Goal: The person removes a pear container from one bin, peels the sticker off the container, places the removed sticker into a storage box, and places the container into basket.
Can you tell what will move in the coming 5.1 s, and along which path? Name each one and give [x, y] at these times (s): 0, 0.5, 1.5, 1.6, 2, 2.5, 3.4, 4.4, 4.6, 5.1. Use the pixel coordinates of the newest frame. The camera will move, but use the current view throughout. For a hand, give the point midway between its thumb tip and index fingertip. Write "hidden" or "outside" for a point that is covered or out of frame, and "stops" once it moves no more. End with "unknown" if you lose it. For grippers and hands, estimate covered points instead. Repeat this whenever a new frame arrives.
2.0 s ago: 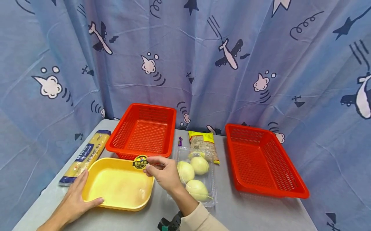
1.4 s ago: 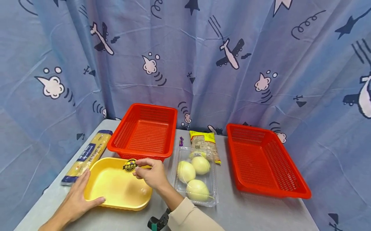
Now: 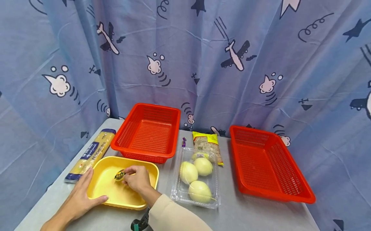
right hand: [131, 175] [131, 179] [133, 180] [132, 179] [132, 175] [132, 166] [142, 163] [183, 161] [192, 161] [210, 159]

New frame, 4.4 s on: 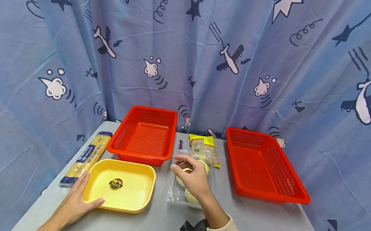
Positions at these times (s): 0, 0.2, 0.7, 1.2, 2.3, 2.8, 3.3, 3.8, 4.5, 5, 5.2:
right hand: [179, 162] [188, 162] [206, 159] [215, 162] [213, 170] [211, 173] stops

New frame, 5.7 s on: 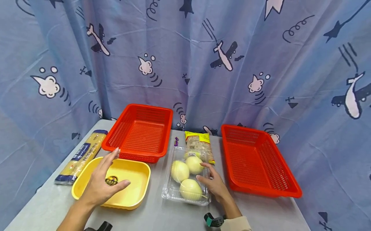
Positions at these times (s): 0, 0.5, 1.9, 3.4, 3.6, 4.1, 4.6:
left hand: [132, 164] [149, 165] [182, 168] [188, 168] [188, 169] [190, 166] [190, 162]
right hand: [205, 170] [205, 169] [205, 170] [206, 170] [207, 171] [210, 168] [211, 164]

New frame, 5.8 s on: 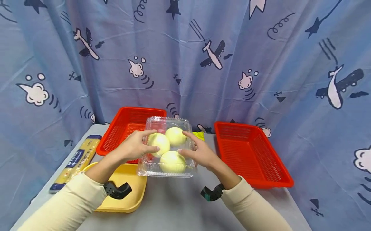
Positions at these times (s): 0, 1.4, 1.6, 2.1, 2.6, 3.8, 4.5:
clear plastic container of pears: [168, 148] [137, 128] [137, 128] [135, 130] [135, 133] [136, 135] [136, 137]
left hand: [165, 140] [135, 122] [134, 123] [133, 125] [132, 128] [133, 134] [133, 136]
right hand: [187, 141] [156, 122] [154, 123] [152, 126] [151, 129] [149, 134] [149, 137]

